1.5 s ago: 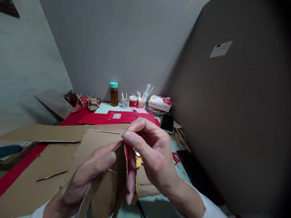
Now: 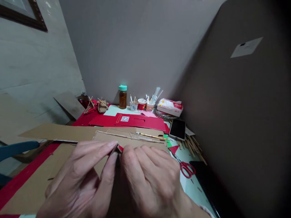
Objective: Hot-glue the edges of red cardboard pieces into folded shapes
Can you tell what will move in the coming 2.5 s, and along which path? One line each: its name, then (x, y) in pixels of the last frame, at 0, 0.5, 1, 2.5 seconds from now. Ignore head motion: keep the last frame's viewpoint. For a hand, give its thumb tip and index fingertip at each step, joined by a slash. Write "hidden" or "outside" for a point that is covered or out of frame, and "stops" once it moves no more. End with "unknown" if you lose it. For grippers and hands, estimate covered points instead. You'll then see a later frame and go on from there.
left hand: (113, 157)/(112, 144) (120, 158)/(131, 156) (117, 158)/(131, 160) unknown
right hand: (126, 160)/(121, 152) (124, 166)/(119, 164) (130, 162)/(123, 167) (125, 157)/(130, 165)

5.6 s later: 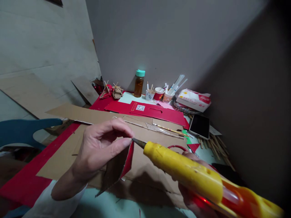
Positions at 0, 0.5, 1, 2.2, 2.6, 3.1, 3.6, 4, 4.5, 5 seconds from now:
folded red cardboard piece: (119, 165) (120, 166) (118, 164) (122, 174) (121, 175) (114, 171) (123, 176) (135, 172) (142, 171) (144, 168)
yellow hot glue gun: hidden hidden (202, 152) (192, 158) (193, 160) (158, 144) (144, 148) stops
left hand: (131, 136)/(135, 137) (130, 136)/(130, 134) (127, 129)/(126, 129) (133, 135)/(133, 137) (132, 135)/(132, 137) (119, 126)/(121, 128) (125, 137)/(132, 140) (133, 141)/(144, 140) unknown

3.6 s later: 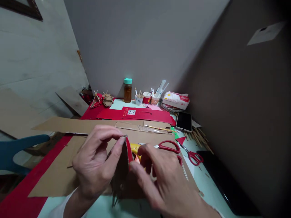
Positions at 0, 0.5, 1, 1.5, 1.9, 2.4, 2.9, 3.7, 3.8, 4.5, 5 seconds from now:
folded red cardboard piece: (122, 167) (132, 164) (137, 163) (139, 162) (138, 161) (138, 162) (138, 163) (138, 162) (138, 162) (140, 165) (140, 165)
left hand: (120, 137)/(125, 137) (128, 141)/(136, 137) unknown
right hand: (134, 158)/(139, 164) (138, 153)/(136, 156) (142, 151)/(138, 146) (147, 155)/(136, 153) (144, 156)/(136, 153) (145, 159)/(136, 155) (146, 157)/(136, 154) (144, 153)/(138, 160) (143, 153)/(138, 159) (146, 155)/(137, 158) (145, 155)/(137, 158)

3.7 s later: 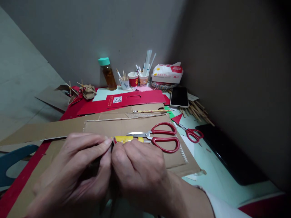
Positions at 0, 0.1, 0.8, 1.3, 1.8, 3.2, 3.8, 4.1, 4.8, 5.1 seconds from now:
folded red cardboard piece: (112, 167) (112, 167) (113, 172) (112, 172) (109, 175) (93, 195) (91, 198) (108, 193) (116, 187) (109, 184)
left hand: (105, 150)/(111, 152) (105, 150)/(112, 152) (111, 150)/(116, 151) (109, 150)/(115, 150) (107, 148)/(111, 142) (102, 153)/(98, 151) (108, 147)/(101, 148) (114, 148)/(112, 148) (109, 144)/(119, 133) (115, 135)/(122, 130)
right hand: (117, 154)/(113, 162) (116, 154)/(113, 162) (118, 157)/(112, 159) (117, 158)/(112, 161) (121, 162)/(112, 150) (100, 172)/(92, 146) (92, 180)/(97, 147) (120, 149)/(113, 153) (122, 143)/(115, 145) (122, 146)/(110, 143)

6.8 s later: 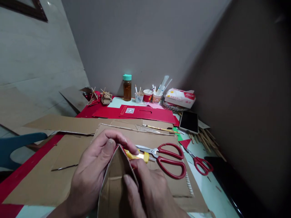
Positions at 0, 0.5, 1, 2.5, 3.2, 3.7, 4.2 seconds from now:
folded red cardboard piece: (116, 185) (126, 180) (127, 194) (132, 192) (139, 217) (140, 213) (117, 211)
left hand: (116, 138)/(125, 144) (117, 154)/(114, 148) (116, 159)/(123, 163) (125, 161)/(142, 147) (126, 155)/(130, 150) (120, 156)/(118, 162) (113, 145)/(114, 157)
right hand: (129, 174)/(124, 170) (143, 174)/(137, 174) (133, 186)/(127, 171) (144, 168)/(136, 177) (130, 189)/(128, 205) (127, 175)/(130, 196) outside/(121, 193)

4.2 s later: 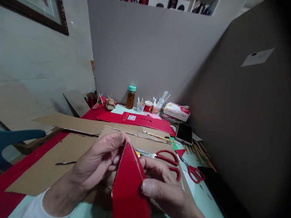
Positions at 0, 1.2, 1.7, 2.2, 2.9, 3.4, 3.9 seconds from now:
folded red cardboard piece: (130, 185) (137, 184) (150, 190) (150, 186) (123, 179) (123, 179) (121, 171)
left hand: (129, 136)/(127, 148) (135, 135)/(131, 141) (130, 129)/(142, 131) (142, 151)/(143, 156) (133, 141)/(132, 144) (134, 140)/(131, 144) (126, 133)/(122, 136)
right hand: (141, 192)/(130, 177) (144, 162)/(133, 165) (152, 157)/(140, 167) (148, 154)/(134, 167) (147, 149)/(146, 159) (149, 146)/(155, 166) (143, 151)/(143, 158)

